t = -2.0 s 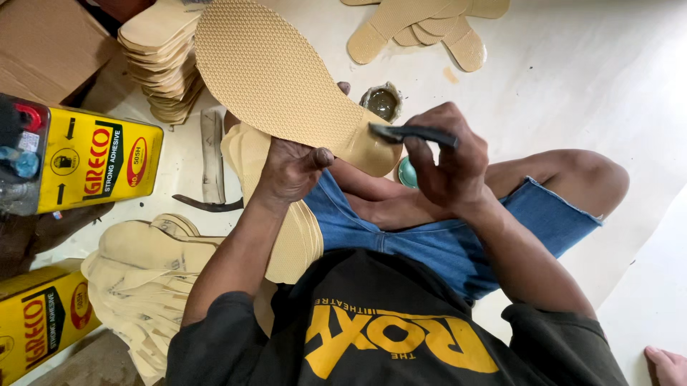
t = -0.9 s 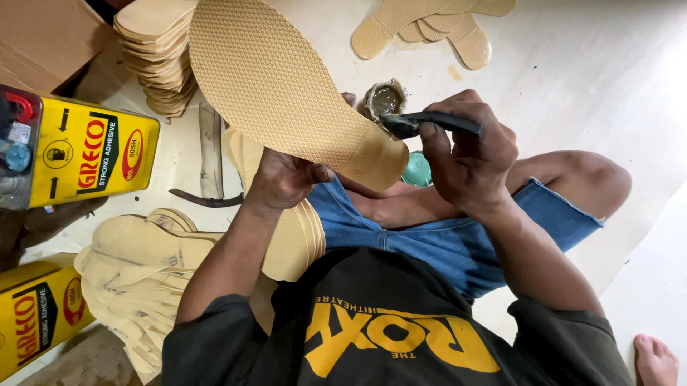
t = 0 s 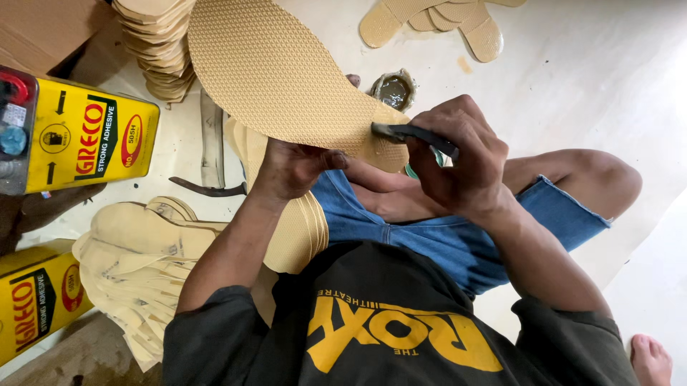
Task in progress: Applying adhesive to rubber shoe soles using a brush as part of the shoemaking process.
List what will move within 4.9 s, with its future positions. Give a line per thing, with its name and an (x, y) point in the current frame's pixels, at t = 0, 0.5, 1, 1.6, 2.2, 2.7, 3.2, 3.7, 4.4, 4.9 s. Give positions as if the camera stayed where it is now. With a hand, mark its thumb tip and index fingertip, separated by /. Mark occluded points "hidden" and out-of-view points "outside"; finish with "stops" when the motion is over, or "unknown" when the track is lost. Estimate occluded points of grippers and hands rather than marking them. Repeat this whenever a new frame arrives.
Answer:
tan textured rubber sole: (288, 86) (291, 86) (291, 83) (299, 94) (311, 79) (315, 74) (326, 71) (320, 75) (296, 61) (287, 58)
black glue brush: (415, 135) (398, 156) (383, 193) (437, 112) (408, 135) (408, 128) (383, 149) (414, 140) (402, 164) (401, 137)
left hand: (352, 160)/(343, 105) (355, 153)/(340, 89) (355, 149)/(339, 88) (340, 165)/(330, 110) (333, 132)/(334, 92) (324, 120)/(332, 82) (317, 105)/(325, 66) (288, 98)/(344, 84) (271, 80)/(322, 57) (277, 81)/(307, 51)
right hand: (414, 124)/(412, 130) (396, 156)/(391, 150) (375, 195)/(373, 187) (434, 113)/(435, 106) (406, 132)/(406, 132) (410, 125)/(400, 120) (384, 147)/(373, 146) (422, 127)/(404, 126) (397, 158)/(401, 151) (403, 140)/(400, 131)

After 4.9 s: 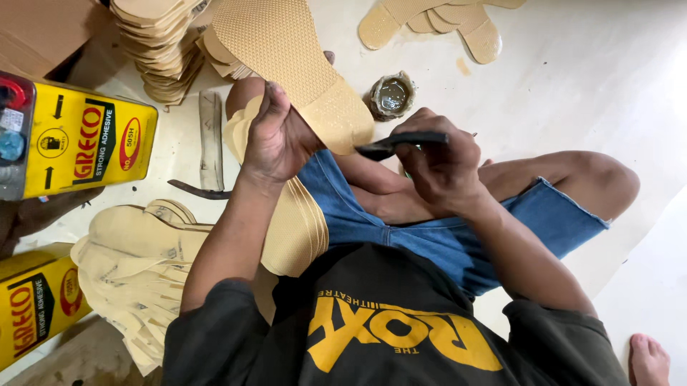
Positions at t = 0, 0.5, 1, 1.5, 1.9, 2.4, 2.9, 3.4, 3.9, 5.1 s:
tan textured rubber sole: (288, 62) (307, 64) (301, 64) (245, 68) (253, 76) (293, 77) (302, 81) (306, 77) (298, 62) outside
black glue brush: (403, 142) (397, 147) (421, 121) (443, 102) (407, 105) (420, 108) (384, 177) (396, 158) (407, 123) (551, 64)
left hand: (278, 85)/(307, 54) (306, 95)/(316, 59) (297, 92)/(306, 79) (297, 105)/(281, 64) (286, 110)/(267, 76) (310, 113)/(301, 67) (303, 99)/(306, 70) (299, 111)/(332, 83) (281, 92)/(324, 62) (340, 17)/outside
right hand: (404, 145)/(401, 135) (398, 145)/(387, 139) (421, 118)/(417, 113) (444, 97)/(445, 95) (401, 109)/(403, 105) (418, 104)/(414, 102) (403, 173)/(364, 176) (370, 200)/(388, 155) (404, 124)/(400, 115) (550, 64)/(550, 64)

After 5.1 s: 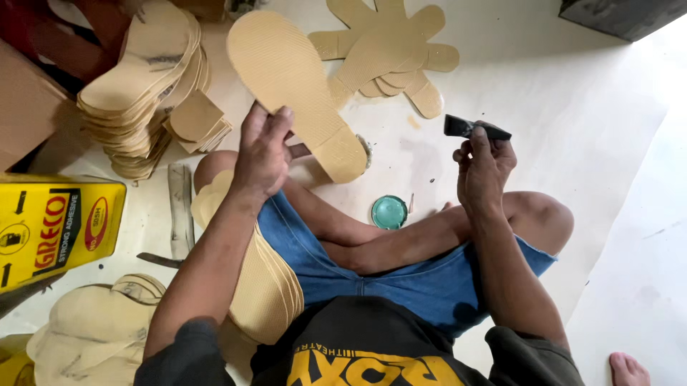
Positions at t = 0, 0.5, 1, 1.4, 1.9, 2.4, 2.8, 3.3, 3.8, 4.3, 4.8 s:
tan textured rubber sole: (297, 94) (384, 58) (378, 69) (368, 77) stops
tan textured rubber sole: (255, 273) (255, 273) (255, 273) (255, 273) (255, 273) (243, 256) (194, 233) (207, 228) (198, 151) (251, 154) (257, 158)
black glue brush: (477, 129) (449, 130) (439, 133) (430, 131) (397, 142) (367, 132) (376, 142) (378, 144) (377, 155) (368, 173) (358, 193)
left hand: (289, 109)/(289, 88) (370, 62)/(371, 45) (356, 66)/(351, 41) (298, 123)/(293, 95) (251, 223)/(208, 179) (250, 226)/(228, 194) (137, 206)/(104, 187) (206, 238)/(209, 219) (184, 169)/(211, 136) (287, 188)/(266, 133) (289, 210)/(275, 175)
right hand: (476, 129)/(476, 129) (451, 128)/(449, 128) (439, 132)/(438, 135) (431, 131)/(432, 128) (399, 143)/(399, 137) (360, 137)/(364, 137) (384, 142)/(375, 135) (377, 147)/(376, 144) (377, 158)/(378, 155) (366, 174)/(365, 168) (356, 191)/(351, 188)

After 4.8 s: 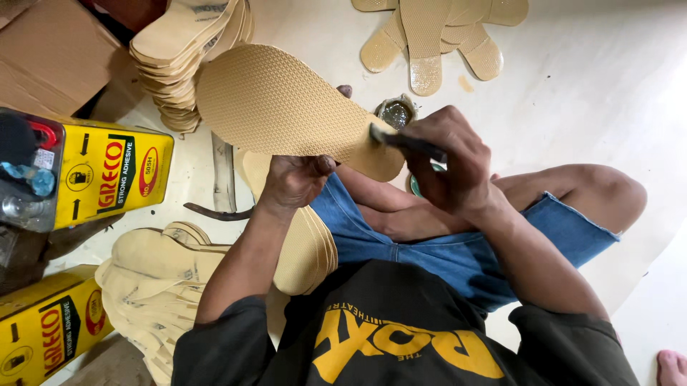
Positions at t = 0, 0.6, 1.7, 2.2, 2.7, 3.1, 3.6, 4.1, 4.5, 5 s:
black glue brush: (408, 143) (416, 146) (430, 140) (431, 140) (420, 147) (403, 170) (384, 189) (392, 187) (430, 126) (399, 195)
left hand: (326, 170)/(314, 132) (341, 178)/(329, 107) (337, 180)/(330, 118) (340, 181)/(330, 112) (346, 179)/(334, 106) (349, 174)/(334, 103) (350, 157)/(347, 124) (349, 156)/(348, 133) (342, 158)/(344, 142) (342, 154)/(325, 96)
right hand: (406, 141)/(401, 136) (412, 145)/(410, 136) (427, 135)/(428, 136) (428, 134)/(427, 135) (412, 144)/(412, 142) (396, 164)/(396, 161) (379, 198)/(384, 187) (379, 197)/(385, 182) (428, 127)/(425, 121) (384, 205)/(389, 185)

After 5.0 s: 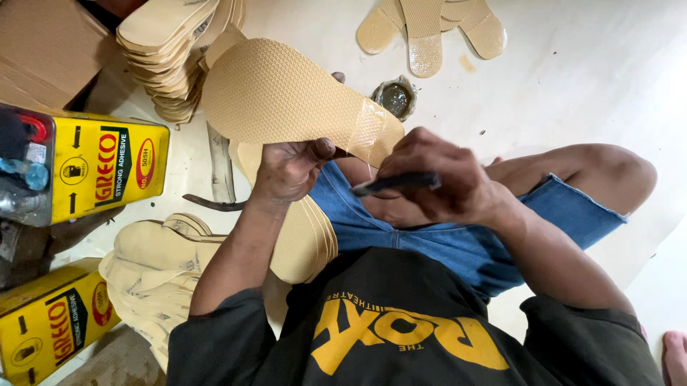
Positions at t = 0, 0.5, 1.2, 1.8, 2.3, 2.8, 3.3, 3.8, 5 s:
tan textured rubber sole: (301, 102) (311, 100) (330, 112) (311, 87) (320, 90) (292, 81) (296, 84) (290, 83) (267, 101)
black glue brush: (395, 182) (409, 142) (408, 152) (423, 151) (402, 130) (412, 165) (413, 133) (418, 120) (408, 113)
left hand: (337, 141)/(317, 80) (313, 120)/(327, 133) (313, 121)/(332, 104) (296, 114)/(345, 80) (303, 112)/(344, 72) (294, 108)/(308, 61) (291, 102)/(302, 70) (298, 112)/(319, 126) (285, 117)/(275, 92)
right hand: (380, 193)/(385, 172) (404, 147)/(399, 141) (407, 149)/(398, 144) (421, 155)/(416, 138) (405, 133)/(399, 122) (409, 163)/(413, 159) (409, 131)/(408, 127) (422, 120)/(417, 117) (409, 114)/(410, 111)

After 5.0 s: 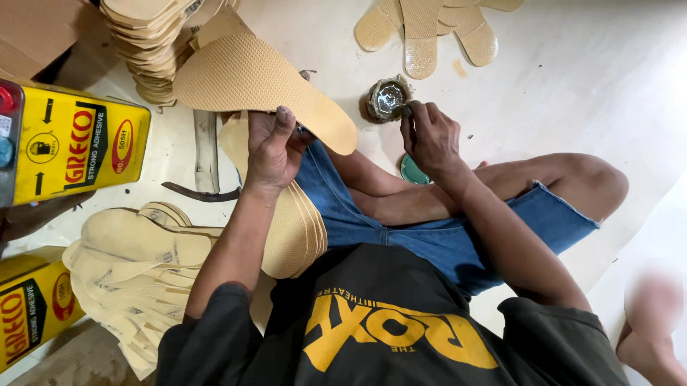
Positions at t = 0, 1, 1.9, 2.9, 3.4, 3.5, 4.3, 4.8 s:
tan textured rubber sole: (266, 88) (303, 90) (303, 81) (297, 46) outside outside outside outside
black glue brush: (406, 112) (387, 188) (409, 164) (394, 150) (540, 66) (556, 60) (537, 63) (516, 70)
left hand: (285, 105)/(275, 79) (303, 94)/(311, 96) (281, 96)/(322, 68) (293, 67)/(301, 35) (380, 3)/outside outside (439, 6)/(427, 5) (315, 52)/(299, 26)
right hand: (407, 112)/(408, 109) (405, 173)/(371, 182) (403, 166)/(396, 160) (404, 149)/(387, 143) (545, 63)/(541, 63) (562, 57)/(552, 60) (539, 65)/(529, 73) (515, 69)/(520, 59)

